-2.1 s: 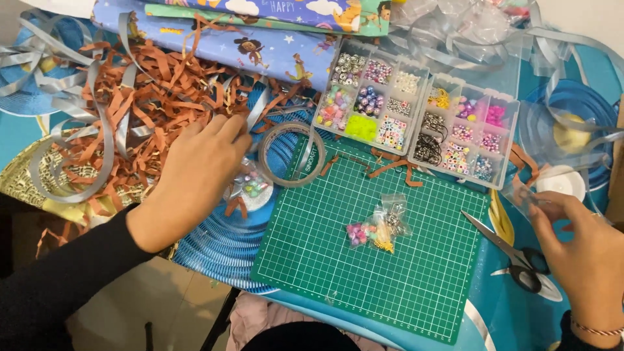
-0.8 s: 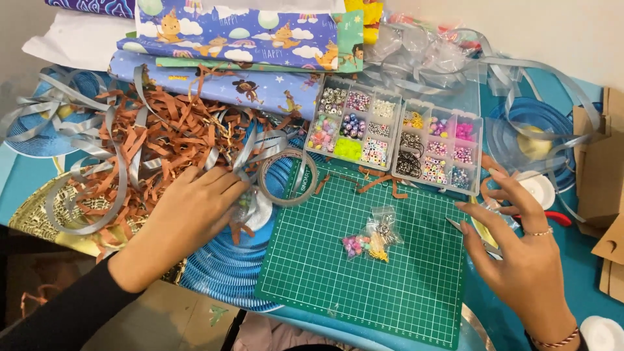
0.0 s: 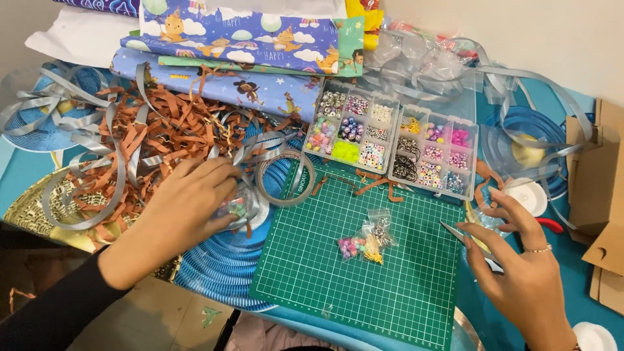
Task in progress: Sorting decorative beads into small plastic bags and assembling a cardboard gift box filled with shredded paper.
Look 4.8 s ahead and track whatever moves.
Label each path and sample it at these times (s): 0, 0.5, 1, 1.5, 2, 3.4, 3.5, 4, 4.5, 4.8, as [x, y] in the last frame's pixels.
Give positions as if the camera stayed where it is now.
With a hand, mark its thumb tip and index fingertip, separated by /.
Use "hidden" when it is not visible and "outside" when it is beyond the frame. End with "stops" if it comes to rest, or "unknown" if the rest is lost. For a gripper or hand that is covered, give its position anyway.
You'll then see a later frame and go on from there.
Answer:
small bag of pastel beads: [237, 207] [262, 173] [330, 176] [376, 242] [360, 255] hidden hidden hidden hidden hidden
brown cardboard gift box: [600, 185] [600, 185] [600, 185] [600, 185] [600, 185] [400, 207] [403, 197] [392, 204] [390, 239] [397, 240]
left hand: [234, 222]/[237, 185] [272, 179]/[250, 161] [215, 150]/[217, 125] [382, 240]/[365, 245] [350, 240]/[350, 205] [385, 236]/[376, 169] [348, 215]/[357, 160] [306, 173]/[341, 165] [324, 180]/[346, 176] [344, 204]/[334, 174]
right hand: [470, 243]/[462, 228] [324, 225]/[314, 182] [345, 185]/[333, 174] [403, 259]/[390, 248] [606, 251]/outside [547, 208]/[554, 117] outside [496, 261]/[468, 263] [458, 282]/[446, 288] outside

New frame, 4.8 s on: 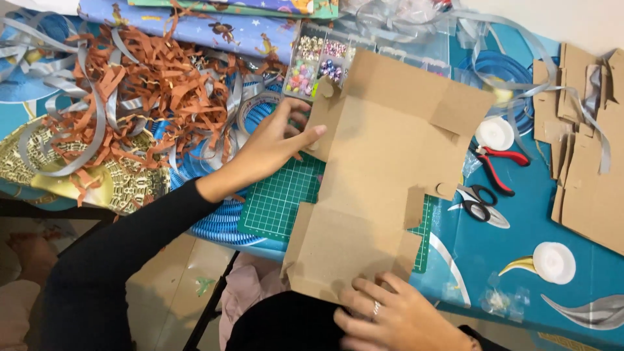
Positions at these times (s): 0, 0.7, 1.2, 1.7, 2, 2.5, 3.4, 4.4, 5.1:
brown cardboard gift box: [375, 175] [360, 138] [332, 162] [337, 151] [356, 151] [365, 125] [367, 128] [356, 129] [350, 136]
left hand: [321, 129]/[312, 110] [317, 280]/[319, 259] [292, 326]/[308, 301] [308, 225]/[292, 236] [347, 212]/[322, 238] [372, 186]/[338, 210] [355, 211]/[351, 209] [405, 132]/[393, 141] [385, 170]/[388, 167]
right hand: [338, 338]/[338, 315] [567, 138]/[554, 124] [418, 220]/[402, 217] [342, 269]/[321, 259] [364, 259]/[359, 240] [374, 228]/[364, 218] [408, 176]/[400, 171] [413, 175]/[410, 165] [417, 168]/[414, 158]

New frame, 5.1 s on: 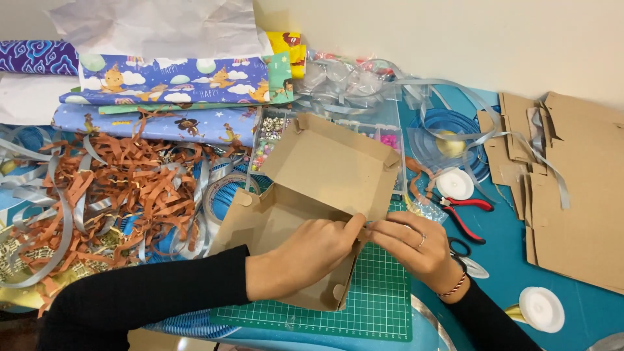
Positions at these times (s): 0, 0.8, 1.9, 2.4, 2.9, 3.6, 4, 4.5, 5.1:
brown cardboard gift box: [312, 210] [323, 195] [340, 221] [330, 222] [316, 230] [309, 239] [306, 239] [303, 241] [302, 245]
left hand: [350, 240]/[352, 237] [255, 260]/[279, 257] [347, 270]/[341, 269] [372, 287]/[402, 279] [380, 290]/[392, 278] [378, 313]/[390, 277] [384, 259]/[379, 266] [376, 242]/[375, 249] [336, 271]/[326, 274]
right hand: [375, 240]/[371, 231] [378, 205]/[352, 206] [350, 338]/[344, 327] [410, 319]/[403, 302] [405, 310]/[403, 302] [391, 288]/[407, 299] [391, 274]/[406, 282] [358, 282]/[353, 280] [345, 292]/[351, 292]

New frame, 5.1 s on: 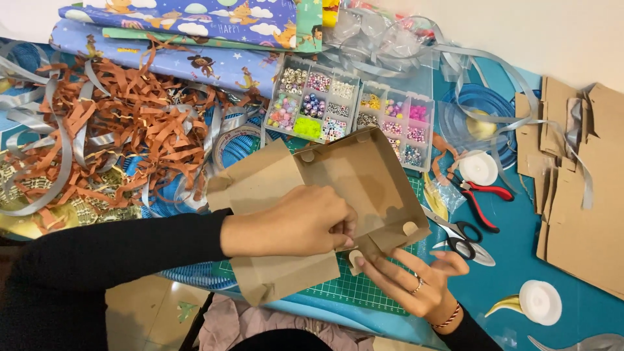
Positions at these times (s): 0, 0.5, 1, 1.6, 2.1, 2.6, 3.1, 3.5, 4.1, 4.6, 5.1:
brown cardboard gift box: [317, 210] [323, 212] [324, 215] [386, 191] [347, 193] [348, 184] [347, 161] [332, 177] [329, 176] [330, 160] [336, 161]
left hand: [350, 241]/[339, 242] [361, 247]/[353, 248] [347, 237]/[365, 231] [227, 166]/[229, 133] [292, 205]/[290, 127] [323, 152]/[332, 87] [299, 84]/[338, 12] [427, 126]/[393, 140] [379, 96]/[382, 80] [384, 94]/[389, 94] [395, 95]/[405, 61]
right hand: [357, 262]/[364, 263] [369, 258]/[372, 260] [358, 254]/[362, 248] [373, 275]/[382, 282] [307, 259]/[330, 262] [620, 87]/[531, 135] [435, 91]/[438, 98] [423, 115]/[433, 104] [417, 100]/[412, 105] [417, 89]/[411, 104] [419, 83]/[412, 104]

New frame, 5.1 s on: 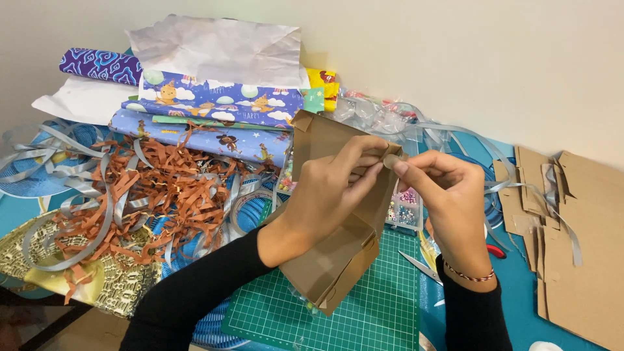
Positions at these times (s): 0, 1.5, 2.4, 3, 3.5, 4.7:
brown cardboard gift box: [336, 219] [360, 232] [372, 230] [369, 232] [368, 230] [368, 238]
left hand: [379, 169]/[384, 147] [324, 202]/[346, 159] [349, 174]/[341, 184] [350, 168]/[344, 173] [347, 169]/[338, 171] [337, 170]/[344, 154]
right hand: [396, 161]/[393, 175] [410, 165]/[425, 120] [366, 172]/[359, 177] [361, 171]/[350, 180] [355, 179]/[346, 176] [369, 181]/[362, 179]

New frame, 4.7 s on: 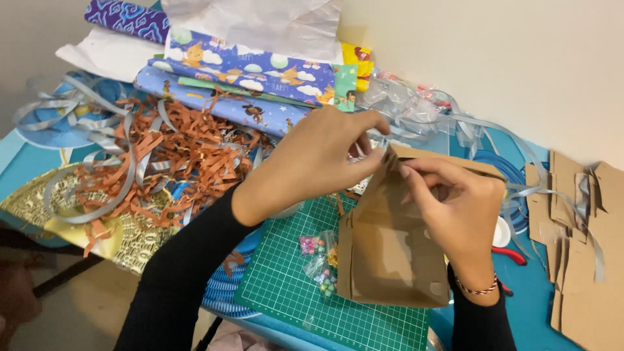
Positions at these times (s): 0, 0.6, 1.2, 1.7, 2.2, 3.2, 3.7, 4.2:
brown cardboard gift box: [400, 229] [326, 217] stops
bunch of orange shredded paper tangled with silver ribbon: [180, 151] [180, 151] [234, 163] [139, 73] [141, 83] [119, 112] [146, 143] [139, 81]
left hand: [379, 154]/[386, 137] [154, 67]/[139, 37] [51, 47]/[25, 17] [130, 71]/[86, 9] [175, 89]/outside outside/[94, 23] [118, 92]/outside [142, 87]/[148, 43]
right hand: [407, 170]/[401, 167] [253, 173]/[253, 155] [215, 108]/[211, 106] [186, 3]/outside outside [187, 139]/[181, 124] [196, 165]/[178, 158] [173, 21]/outside

